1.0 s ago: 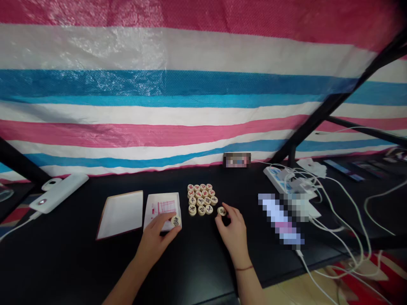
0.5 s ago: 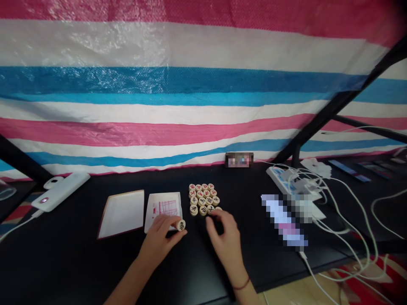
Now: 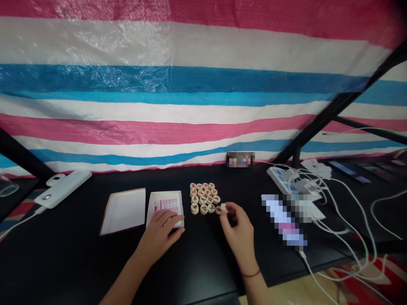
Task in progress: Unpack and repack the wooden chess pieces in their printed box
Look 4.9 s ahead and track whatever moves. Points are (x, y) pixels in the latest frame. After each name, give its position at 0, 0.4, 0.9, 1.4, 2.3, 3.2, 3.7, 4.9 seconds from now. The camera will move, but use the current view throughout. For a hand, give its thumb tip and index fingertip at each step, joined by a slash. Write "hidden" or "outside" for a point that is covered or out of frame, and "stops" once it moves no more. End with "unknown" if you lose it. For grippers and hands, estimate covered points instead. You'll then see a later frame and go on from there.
folded red-lined chessboard sheet: (167, 206) (167, 206) (167, 206) (167, 206) (166, 206) (172, 214) (212, 228) (213, 231)
left hand: (181, 227)/(183, 220) (177, 224)/(182, 224) (170, 217)/(172, 214) (172, 223)/(174, 225) (157, 201)/(158, 203) (166, 206)/(167, 199) (165, 208)/(169, 207) (155, 217)/(152, 205)
right hand: (222, 212)/(224, 206) (221, 213)/(221, 210) (219, 212)/(219, 207) (221, 212)/(220, 207) (167, 229)/(164, 229) (180, 217)/(172, 215) (220, 225)/(215, 226) (164, 224)/(158, 216)

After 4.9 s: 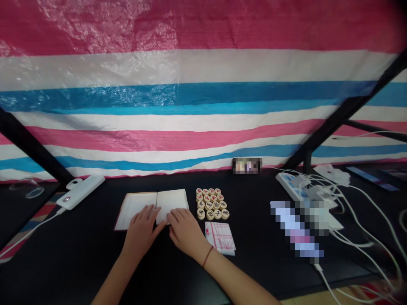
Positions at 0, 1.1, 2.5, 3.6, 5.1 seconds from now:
white box base: (172, 206) (173, 204) (173, 204) (173, 210) (177, 219)
folded red-lined chessboard sheet: (220, 237) (220, 237) (220, 237) (221, 237) (172, 219)
left hand: (162, 220)/(159, 208) (168, 226)/(167, 236) (167, 227)/(168, 236) (167, 228)/(171, 226) (158, 206)/(162, 203)
right hand: (170, 227)/(166, 219) (170, 239)/(173, 245) (170, 239)/(174, 244) (225, 248)/(219, 245) (172, 221)/(172, 218)

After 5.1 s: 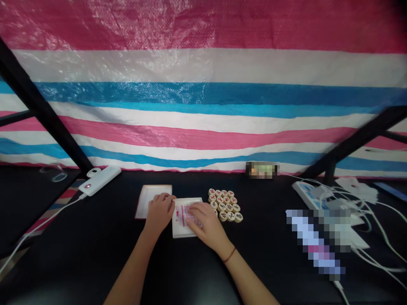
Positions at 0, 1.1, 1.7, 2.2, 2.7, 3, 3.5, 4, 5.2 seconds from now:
white box base: (188, 217) (192, 221) (191, 224) (190, 224) (191, 222) (190, 223) (191, 222) (191, 223) (190, 227)
folded red-lined chessboard sheet: (188, 216) (192, 224) stops
pair of round wooden chess pieces: (212, 192) (187, 200) (185, 205) (182, 208) (179, 207) (178, 206) (179, 209) hidden (176, 214)
pair of round wooden chess pieces: (218, 193) (218, 193) (218, 193) (218, 193) (218, 193) (218, 193) (217, 190) (216, 186) (184, 211)
left hand: (172, 202)/(175, 199) (183, 207)/(185, 199) (179, 211)/(182, 206) (178, 214)/(181, 199) (174, 210)/(179, 198) (175, 211)/(180, 199) (181, 210)/(183, 201) (178, 209)/(183, 203) (178, 215)/(184, 204)
right hand: (188, 218)/(187, 215) (184, 201)/(185, 197) (190, 202)/(189, 198) (189, 211)/(180, 204) (185, 211)/(181, 209) (184, 211)/(181, 209) (213, 191)/(213, 190) (215, 194)/(214, 190) (187, 216)/(181, 212)

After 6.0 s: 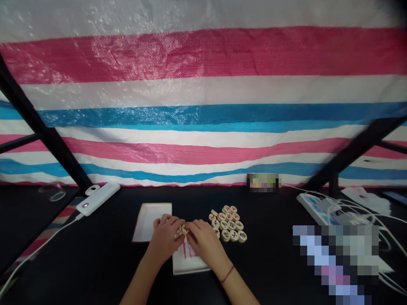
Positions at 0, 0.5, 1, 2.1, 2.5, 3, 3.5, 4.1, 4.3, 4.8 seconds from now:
white box base: (191, 249) (193, 250) (193, 249) (193, 251) (193, 253) stops
pair of round wooden chess pieces: (226, 209) hidden hidden (225, 208) (222, 201) (193, 232) (197, 230) (195, 233) stops
round wooden chess piece: (214, 213) (213, 213) (208, 219) stops
left hand: (182, 233)/(185, 223) (185, 235)/(186, 219) (184, 233)/(188, 224) (183, 235)/(189, 226) (184, 236)/(190, 228) (188, 238)/(189, 223) (194, 236)/(195, 230) (195, 236)/(198, 226) (196, 239)/(203, 225) (194, 236)/(201, 233)
right hand: (190, 233)/(185, 230) (214, 210)/(215, 212) (209, 217)/(208, 213) (224, 207)/(227, 209) (220, 201)/(219, 199) (198, 237)/(189, 226) (199, 234)/(193, 228) (219, 215)/(215, 212) (232, 204)/(235, 199) (233, 206)/(232, 205)

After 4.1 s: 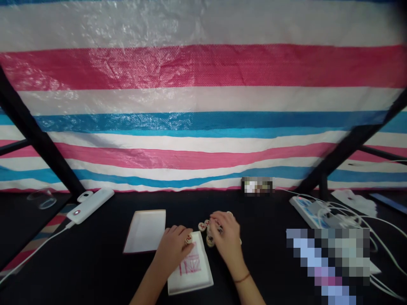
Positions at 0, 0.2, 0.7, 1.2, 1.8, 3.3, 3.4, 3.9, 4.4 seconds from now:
left hand: (190, 242)/(192, 232) (190, 244)/(197, 230) (188, 242)/(196, 239) (191, 244)/(193, 225) (189, 245)/(197, 239) (185, 246)/(189, 228) (184, 246)/(188, 229) (184, 244)/(190, 233) (187, 243)/(191, 224)
right hand: (213, 219)/(210, 217) (226, 208)/(229, 203) (227, 210)/(227, 208) (199, 238)/(195, 229) (212, 248)/(201, 238) (199, 234)/(197, 233) (198, 235)/(195, 236) (199, 244)/(194, 237) (210, 231)/(204, 225)

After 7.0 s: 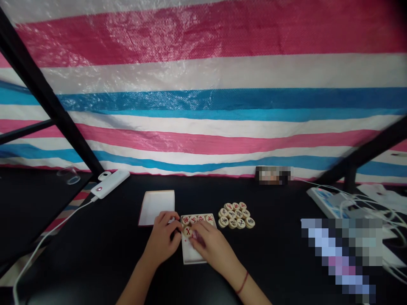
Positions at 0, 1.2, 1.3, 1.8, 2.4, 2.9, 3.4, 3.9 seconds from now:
pair of round wooden chess pieces: (228, 207) (227, 205) (226, 205) (222, 196) (206, 223) (197, 230) stops
left hand: (175, 230)/(181, 232) (183, 235)/(191, 227) (183, 235)/(190, 226) (183, 233)/(190, 226) (182, 225)/(188, 224) (186, 233)/(193, 226) (186, 234)/(193, 228) (186, 232)/(190, 229)
right hand: (193, 239)/(189, 235) (228, 207)/(223, 205) (227, 206)/(222, 204) (222, 200)/(217, 197) (207, 225)/(201, 220) (202, 235)/(192, 227) (203, 238)/(198, 237) (219, 216)/(217, 217)

